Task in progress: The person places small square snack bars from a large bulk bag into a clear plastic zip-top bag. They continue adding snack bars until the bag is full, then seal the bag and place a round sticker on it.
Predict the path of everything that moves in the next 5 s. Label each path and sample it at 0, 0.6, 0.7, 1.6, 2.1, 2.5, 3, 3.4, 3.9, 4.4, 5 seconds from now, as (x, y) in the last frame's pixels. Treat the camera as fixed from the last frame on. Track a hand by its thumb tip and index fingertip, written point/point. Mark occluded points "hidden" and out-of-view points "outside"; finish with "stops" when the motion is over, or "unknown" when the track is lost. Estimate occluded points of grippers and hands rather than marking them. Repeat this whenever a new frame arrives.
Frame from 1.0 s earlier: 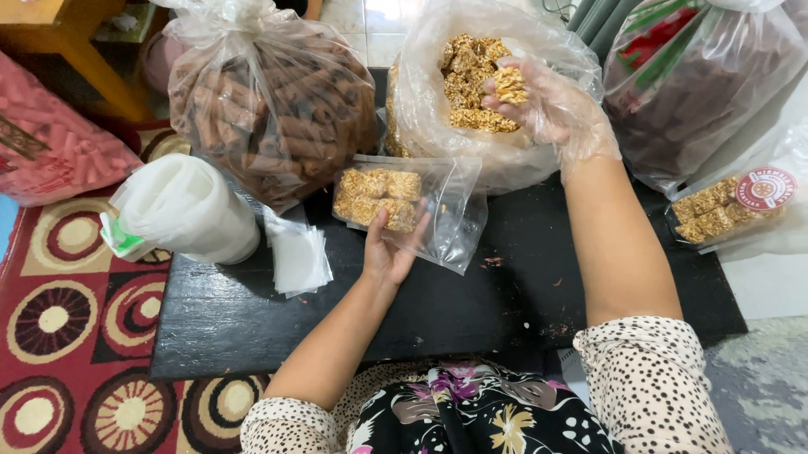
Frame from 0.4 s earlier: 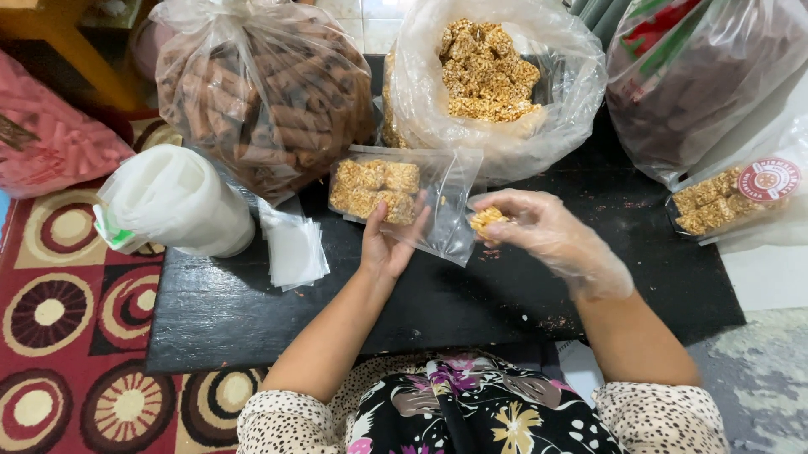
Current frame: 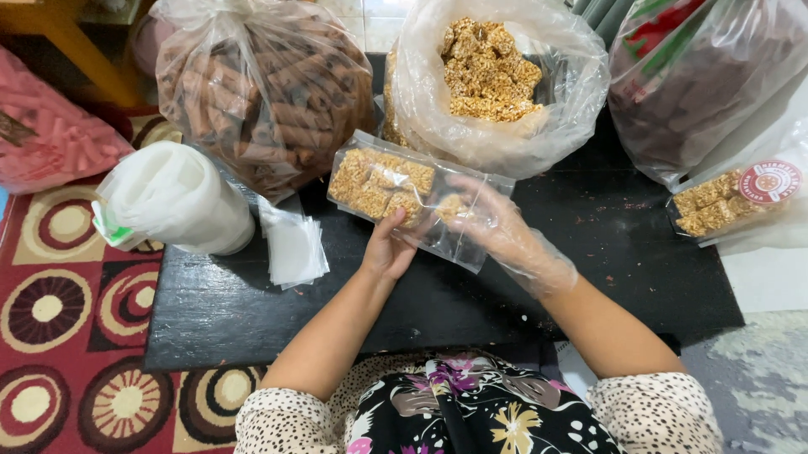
clear zip-top bag of snack bars: (414, 198) (420, 199) (421, 199) (417, 199) (452, 183) (513, 212) (575, 204) (582, 192) (591, 192) (571, 184) (558, 181)
square sesame snack bar: (451, 208) (440, 189) (438, 188) hidden hidden hidden hidden hidden hidden hidden hidden
left hand: (405, 212)/(408, 200) (419, 221)/(412, 202) (422, 219)/(413, 198) (408, 206)/(412, 192) (400, 207)/(390, 181) (450, 237)/(440, 205) (395, 197)/(390, 182) (352, 188)/(329, 174) (375, 195)/(358, 172) (519, 235)/(515, 187) (514, 193)/(514, 191)
right hand: (444, 225)/(447, 183) (440, 196)/(449, 175) (436, 194)/(444, 175) (474, 218)/(467, 197) (511, 212)/(505, 200) (560, 190)/(539, 186) (607, 191)/(593, 185) (623, 192)/(606, 176) (624, 123)/(629, 110) (528, 115)/(515, 98) (529, 129)/(523, 108)

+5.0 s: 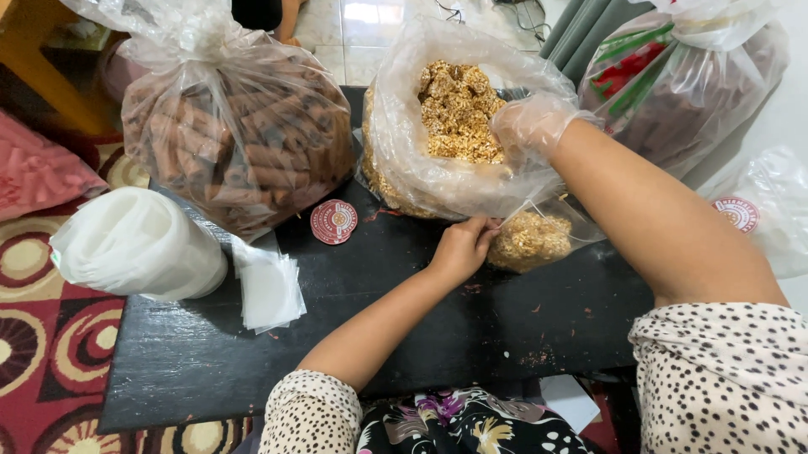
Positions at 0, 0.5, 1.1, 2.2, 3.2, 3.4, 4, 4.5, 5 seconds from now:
clear zip-top bag of snack bars: (537, 233) (548, 248) (577, 272) (573, 274) (599, 279) (596, 277) (576, 260) stops
square sesame snack bar: hidden (558, 117) (573, 225) (527, 243) hidden hidden hidden hidden hidden
left hand: (494, 232)/(494, 229) (481, 242)/(479, 240) (499, 258)/(490, 247) (548, 284)/(519, 213) (524, 289)/(503, 214) (519, 280)/(500, 216) (509, 284)/(487, 223) (514, 273)/(494, 222) (512, 275)/(491, 219)
right hand: (507, 167)/(500, 146) (571, 135)/(534, 106) (577, 233)/(551, 216) (540, 268)/(547, 229) (595, 249)/(580, 246) (593, 244)/(580, 239) (545, 285)/(562, 255) (516, 274)/(543, 268) (524, 277)/(548, 261)

